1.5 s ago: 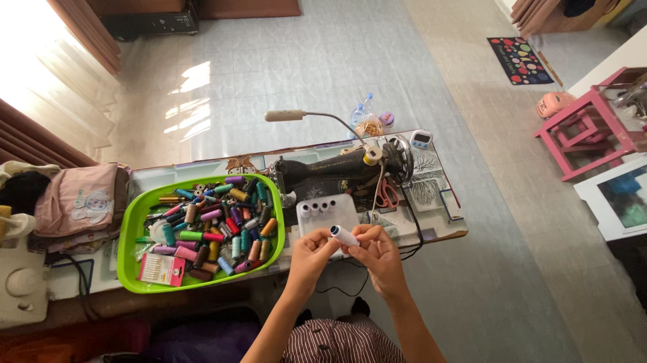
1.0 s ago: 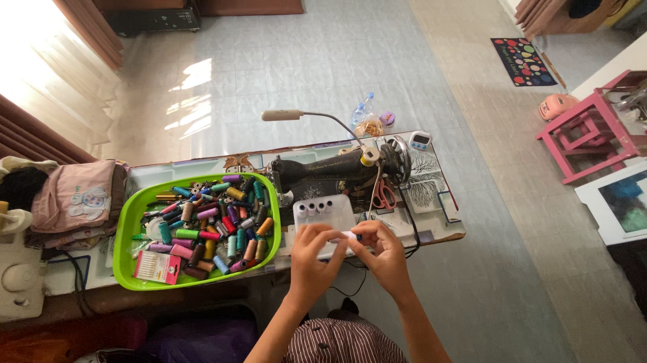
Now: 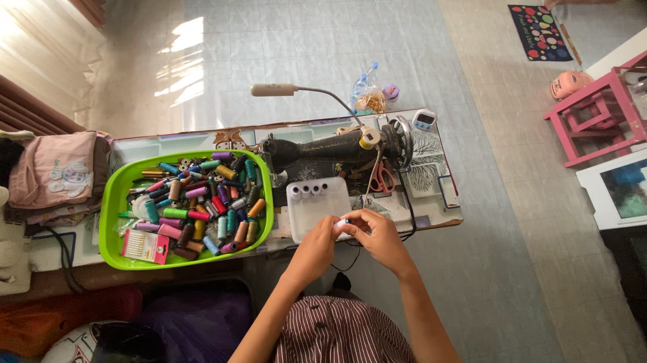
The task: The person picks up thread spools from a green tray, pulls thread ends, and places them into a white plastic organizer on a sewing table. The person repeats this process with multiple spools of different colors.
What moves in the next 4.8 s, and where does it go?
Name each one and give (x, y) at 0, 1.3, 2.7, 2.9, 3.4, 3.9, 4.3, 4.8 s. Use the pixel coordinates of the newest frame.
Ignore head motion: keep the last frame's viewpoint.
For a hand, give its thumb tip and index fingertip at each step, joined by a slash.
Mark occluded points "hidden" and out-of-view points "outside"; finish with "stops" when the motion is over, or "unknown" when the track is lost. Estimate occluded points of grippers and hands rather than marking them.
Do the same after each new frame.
white thread spool: (340, 227) (332, 222) (327, 186) stops
left hand: (338, 229)/(337, 225) (324, 219)/(331, 230) (305, 245)/(316, 238) (307, 244)/(316, 237) (309, 243)/(314, 237) (268, 221)/(271, 217) (217, 226)/(193, 215) (186, 237)/(184, 229)
right hand: (343, 228)/(342, 221) (334, 221)/(332, 212) (325, 189)/(325, 182) (325, 189)/(324, 182) (326, 192)/(324, 181) (302, 206)/(293, 197) (228, 230)/(218, 215) (232, 217)/(230, 205)

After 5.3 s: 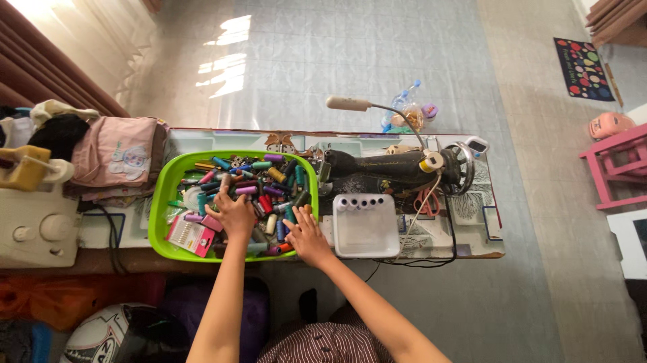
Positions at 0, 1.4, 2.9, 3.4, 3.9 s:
white thread spool: hidden (286, 221) (460, 214) (452, 222) (424, 226)
left hand: (251, 200)/(246, 196) (287, 233)/(281, 227) (255, 206)/(257, 210) (314, 203)/(307, 189) (406, 230)/(412, 224)
right hand: (285, 236)/(284, 219) (309, 223)/(303, 213) (472, 222)/(469, 214) (460, 231)/(461, 219) (442, 233)/(432, 224)

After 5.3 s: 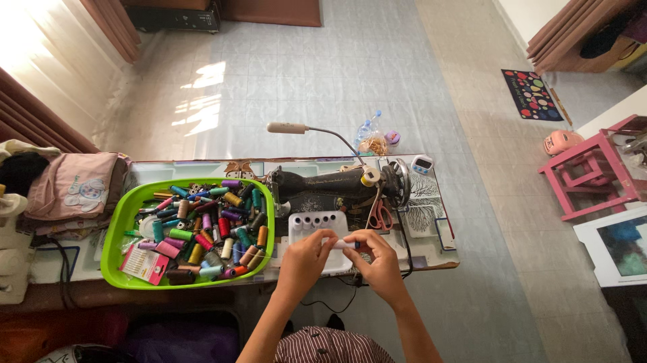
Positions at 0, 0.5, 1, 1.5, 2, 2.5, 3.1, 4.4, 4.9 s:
white thread spool: (342, 244) (344, 248) (346, 241) (342, 249) (341, 258) (351, 234) (353, 251) (339, 242) (345, 223)
left hand: (334, 239)/(331, 232) (333, 248)/(338, 245) (340, 246)/(335, 243) (331, 250)/(330, 243) (334, 250)/(331, 245) (347, 256)/(345, 251) (345, 255)/(343, 245) (331, 236)/(329, 230) (341, 250)/(339, 243)
right hand: (344, 252)/(345, 240) (352, 252)/(351, 245) (348, 249)/(353, 242) (354, 259)/(354, 250) (347, 265)/(345, 259) (360, 247)/(364, 238) (362, 261)/(367, 255) (346, 248)/(347, 240) (355, 236)/(360, 230)

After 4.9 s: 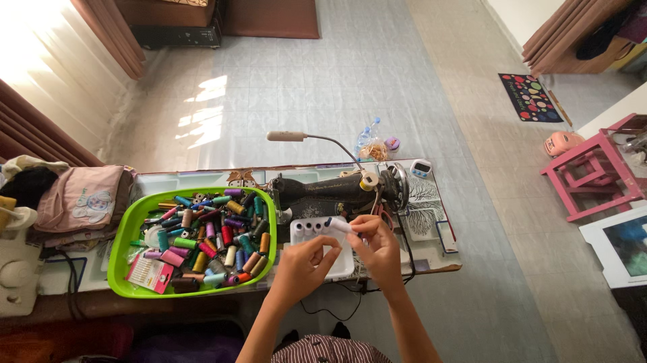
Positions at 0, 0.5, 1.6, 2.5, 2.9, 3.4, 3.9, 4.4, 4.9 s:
white thread spool: (341, 225) (329, 262) (337, 231) (333, 239) (333, 246) (340, 263) (333, 231) (333, 224) (331, 229)
left hand: (337, 251)/(335, 245) (324, 240)/(320, 235) (331, 254)/(329, 247) (331, 251)/(327, 249) (327, 250)/(323, 245) (333, 256)/(335, 257) (328, 235)/(330, 236) (328, 227)/(327, 225) (328, 232)/(328, 223)
right hand: (351, 237)/(355, 231) (342, 261)/(344, 257) (349, 242)/(354, 234) (343, 250)/(348, 243) (340, 251)/(340, 242) (353, 259)/(345, 250) (338, 242)/(345, 236) (332, 232)/(339, 224) (336, 234)/(338, 223)

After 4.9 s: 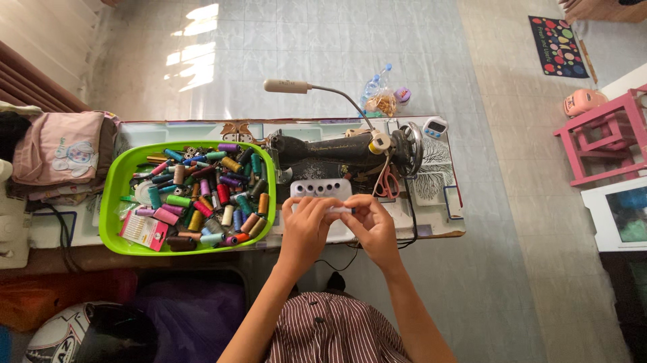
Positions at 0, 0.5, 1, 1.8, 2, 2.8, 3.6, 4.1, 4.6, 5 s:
white thread spool: (340, 211) (337, 212) (338, 220) (341, 220) (339, 222) (338, 220) (338, 224) (338, 227) (338, 226) (342, 218)
left hand: (336, 214)/(337, 204) (337, 219)/(333, 208) (346, 221)/(341, 212) (346, 224)/(341, 217) (347, 225)/(342, 218) (344, 221)/(341, 217) (343, 221)/(341, 220) (343, 221)/(340, 225) (342, 220)/(341, 225) (341, 217)/(341, 219)
right hand: (345, 216)/(347, 205) (346, 213)/(345, 203) (348, 226)/(348, 216) (353, 219)/(350, 212) (353, 223)/(351, 216) (351, 223)/(350, 208) (352, 229)/(350, 217) (351, 230)/(349, 223) (351, 230)/(350, 220) (352, 225)/(352, 214)

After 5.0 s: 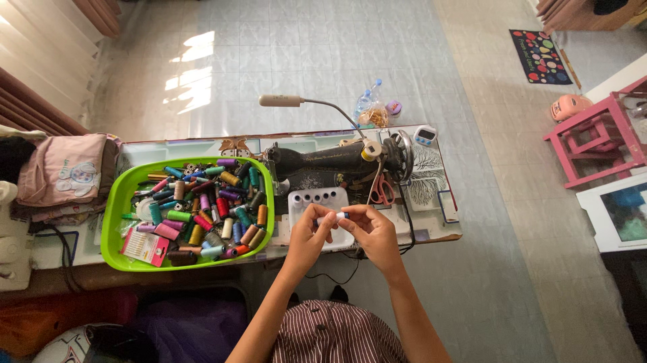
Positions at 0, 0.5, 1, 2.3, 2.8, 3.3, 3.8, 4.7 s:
white thread spool: (334, 217) (338, 200) (338, 194) (336, 193) (332, 194) stops
cream thread spool: (227, 228) (227, 228) (227, 228) (227, 228) (227, 228) (225, 227) (222, 225) (265, 232)
left hand: (332, 216)/(333, 218) (313, 210)/(318, 214) (321, 252)/(324, 241) (320, 252)/(325, 242) (309, 238)/(313, 222) (249, 226)/(242, 212) (224, 228)/(217, 212) (269, 244)/(261, 221)
right hand: (343, 223)/(343, 213) (348, 205)/(349, 192) (337, 198)/(338, 190) (335, 201)/(335, 183) (315, 211)/(321, 185) (305, 220)/(308, 195) (309, 233)/(310, 213) (275, 245)/(277, 229)

